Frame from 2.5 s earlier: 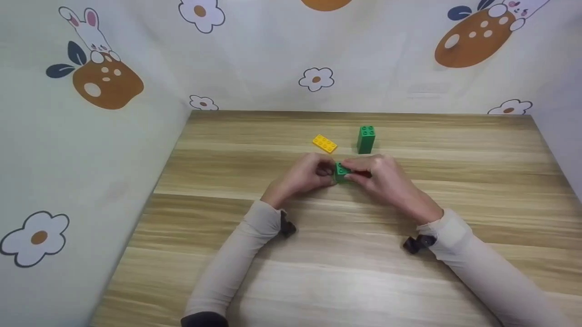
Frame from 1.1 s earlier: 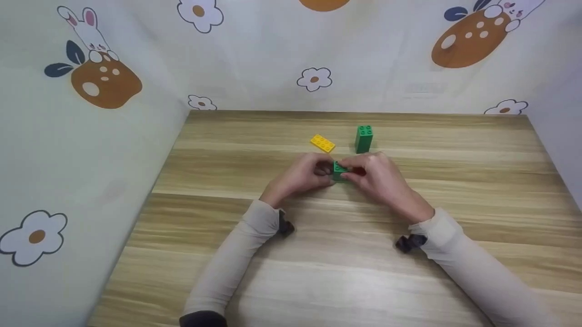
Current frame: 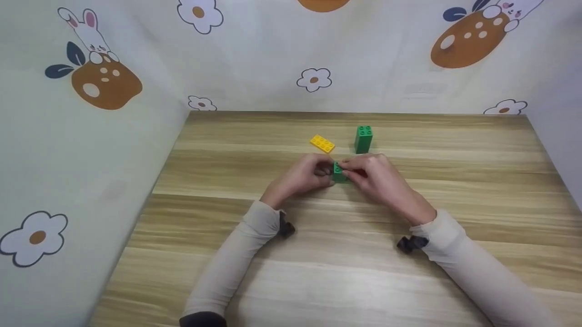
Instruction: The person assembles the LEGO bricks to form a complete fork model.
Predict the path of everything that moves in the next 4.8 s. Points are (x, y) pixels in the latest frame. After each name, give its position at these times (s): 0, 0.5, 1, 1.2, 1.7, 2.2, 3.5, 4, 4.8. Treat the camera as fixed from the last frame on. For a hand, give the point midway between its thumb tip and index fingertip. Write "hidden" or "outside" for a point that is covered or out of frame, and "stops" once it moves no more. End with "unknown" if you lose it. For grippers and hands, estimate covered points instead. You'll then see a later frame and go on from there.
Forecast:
green and red LEGO three-prong assembly: (343, 174) (342, 174) (342, 174) (342, 174) (343, 174) (356, 172) stops
left hand: (331, 179) (332, 179) (332, 179) (332, 180) (335, 180) (335, 181) (331, 179) (318, 149) (316, 157)
right hand: (336, 171) (336, 172) (337, 172) (336, 173) (337, 172) (340, 172) (374, 179) stops

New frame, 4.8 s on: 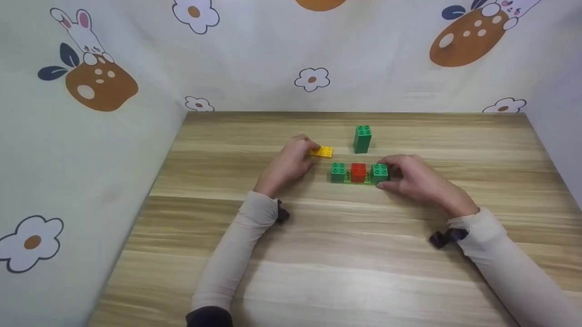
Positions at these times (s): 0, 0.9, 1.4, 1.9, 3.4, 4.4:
green and red LEGO three-prong assembly: (358, 174) (363, 168) (370, 164) (366, 163) (346, 168) (348, 169)
flat yellow LEGO plate: (320, 152) (330, 160) (346, 176) stops
left hand: (315, 158) (321, 168) (334, 180) (336, 169) (321, 176) (321, 179)
right hand: (373, 181) (379, 177) (386, 172) (382, 172) (364, 175) (365, 175)

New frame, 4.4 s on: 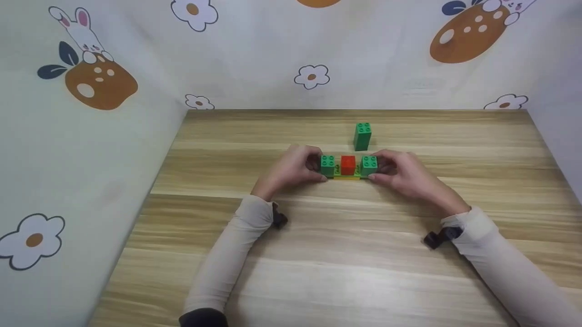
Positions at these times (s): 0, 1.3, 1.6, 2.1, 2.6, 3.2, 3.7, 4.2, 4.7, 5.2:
green and red LEGO three-prong assembly: (348, 166) (348, 167) (348, 167) (348, 167) (348, 167) (346, 167) (347, 163) (349, 155) (349, 142) (357, 137)
flat yellow LEGO plate: (347, 178) (347, 178) (347, 178) (347, 178) (347, 179) (345, 178) (346, 175) (348, 167) (348, 153) (356, 150)
tall green LEGO block: (362, 136) (362, 136) (362, 136) (362, 136) (362, 136) (362, 136) (362, 136) (362, 136) (363, 141) (352, 162)
left hand: (321, 176) (322, 177) (322, 177) (322, 177) (326, 176) (324, 175) (324, 171) (324, 163) (325, 150) (331, 145)
right hand: (365, 173) (364, 174) (365, 174) (365, 176) (364, 174) (369, 169) (373, 152) (367, 141) (364, 148) (352, 164)

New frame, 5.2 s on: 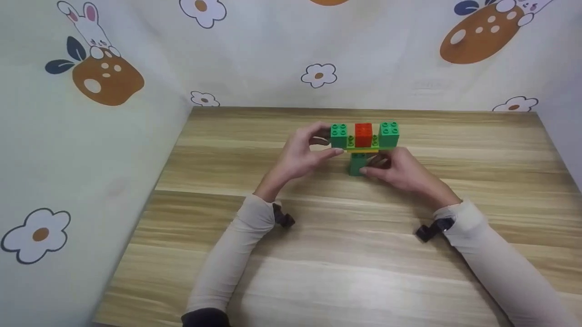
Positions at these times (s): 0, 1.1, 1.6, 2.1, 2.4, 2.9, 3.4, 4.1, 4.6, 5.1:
green and red LEGO three-prong assembly: (364, 137) (366, 143) (367, 146) (366, 148) stops
flat yellow LEGO plate: (363, 151) (365, 157) (366, 159) stops
left hand: (337, 145) (339, 149) (340, 153) (338, 155) stops
right hand: (358, 164) (372, 162) (382, 156) (380, 159) stops

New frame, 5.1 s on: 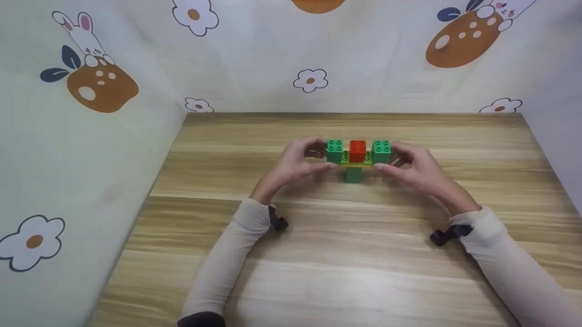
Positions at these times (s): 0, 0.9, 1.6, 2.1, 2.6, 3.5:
tall green LEGO block: (353, 174) (357, 174) (358, 178) (360, 179) (361, 182) (357, 186)
left hand: (329, 161) (328, 144) (331, 147) (331, 150) (331, 157) (328, 161)
right hand: (374, 164) (383, 143) (381, 146) (382, 149) (381, 153) (377, 163)

